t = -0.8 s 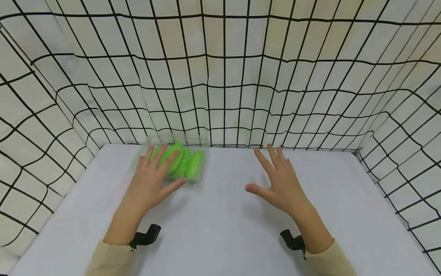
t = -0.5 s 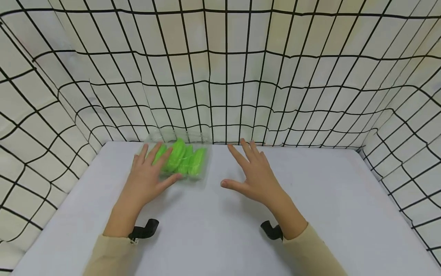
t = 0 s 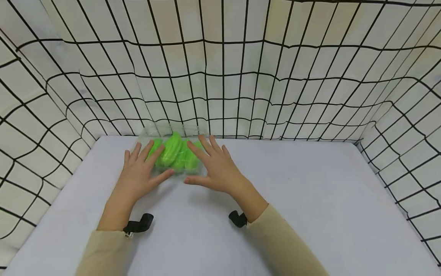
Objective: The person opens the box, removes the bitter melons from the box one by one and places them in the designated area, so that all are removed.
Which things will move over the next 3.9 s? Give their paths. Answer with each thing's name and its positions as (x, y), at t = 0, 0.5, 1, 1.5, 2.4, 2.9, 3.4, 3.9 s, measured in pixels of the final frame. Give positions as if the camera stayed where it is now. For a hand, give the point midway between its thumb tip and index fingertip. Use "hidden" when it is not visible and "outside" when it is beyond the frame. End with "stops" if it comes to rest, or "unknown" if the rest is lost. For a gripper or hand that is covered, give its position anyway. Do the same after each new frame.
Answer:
clear plastic clamshell box: (174, 151) (176, 151) (184, 153) (196, 155) (214, 160) (220, 161) (227, 162) (233, 164)
left hand: (160, 159) (163, 160) (172, 162) (183, 166) (200, 175) (206, 179) (212, 184) (214, 186)
right hand: (178, 162) (170, 168) (183, 170) (197, 173) (218, 178) (228, 179) (239, 181) (245, 182)

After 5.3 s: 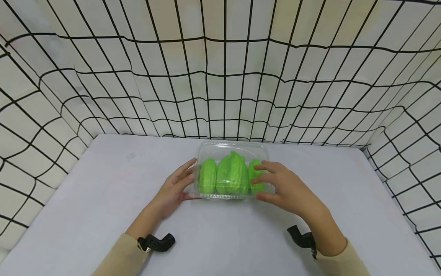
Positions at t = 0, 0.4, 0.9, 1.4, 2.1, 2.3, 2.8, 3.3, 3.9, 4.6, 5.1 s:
right hand: (245, 191) (239, 172) (257, 160) (258, 162) (258, 166) (259, 166) (259, 169) (260, 174) (258, 171) (254, 173) (253, 172)

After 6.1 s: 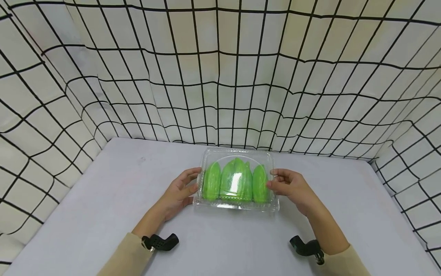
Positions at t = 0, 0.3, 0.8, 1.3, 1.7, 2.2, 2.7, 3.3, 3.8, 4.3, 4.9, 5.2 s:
right hand: (260, 179) (260, 179) (261, 179) (260, 179) (256, 179) (258, 175) (261, 172) (253, 178) (241, 191) (245, 189) stops

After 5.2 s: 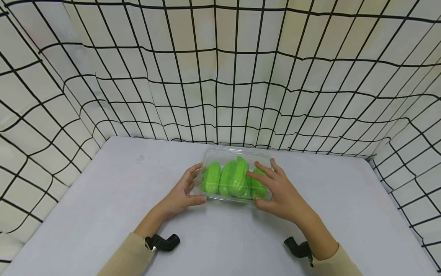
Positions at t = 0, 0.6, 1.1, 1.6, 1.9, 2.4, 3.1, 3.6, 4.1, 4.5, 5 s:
left hand: (196, 181) (194, 178) (195, 178) (194, 175) (189, 170) (194, 176) (193, 176) unknown
right hand: (243, 186) (244, 186) (244, 187) (246, 188) (248, 181) (255, 170) (263, 160) (267, 157) stops

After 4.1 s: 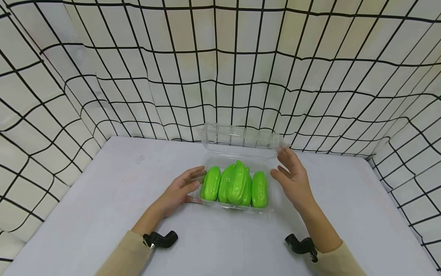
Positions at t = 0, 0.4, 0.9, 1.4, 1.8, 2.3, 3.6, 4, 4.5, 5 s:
green bitter melon: (237, 182) (237, 182) (237, 182) (237, 182) (237, 182) (237, 182) (237, 182) (237, 182) (237, 182) (230, 190)
right hand: (267, 157) (268, 157) (267, 158) (267, 158) (266, 159) (261, 162) (254, 168) (244, 173) (229, 185) (225, 189)

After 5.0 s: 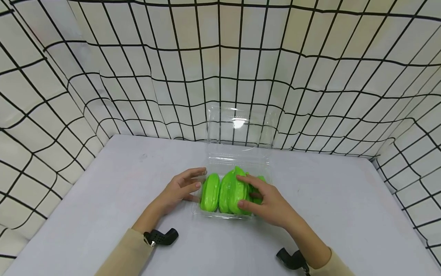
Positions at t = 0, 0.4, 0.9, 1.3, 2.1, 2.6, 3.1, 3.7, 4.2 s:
green bitter melon: (238, 190) (240, 188) (242, 189) (242, 187) (249, 179) (255, 175) (261, 171) (266, 168) (267, 167)
right hand: (229, 189) (234, 189) (230, 193) (232, 192) (240, 184) (245, 181) (250, 176) (255, 172) (256, 171)

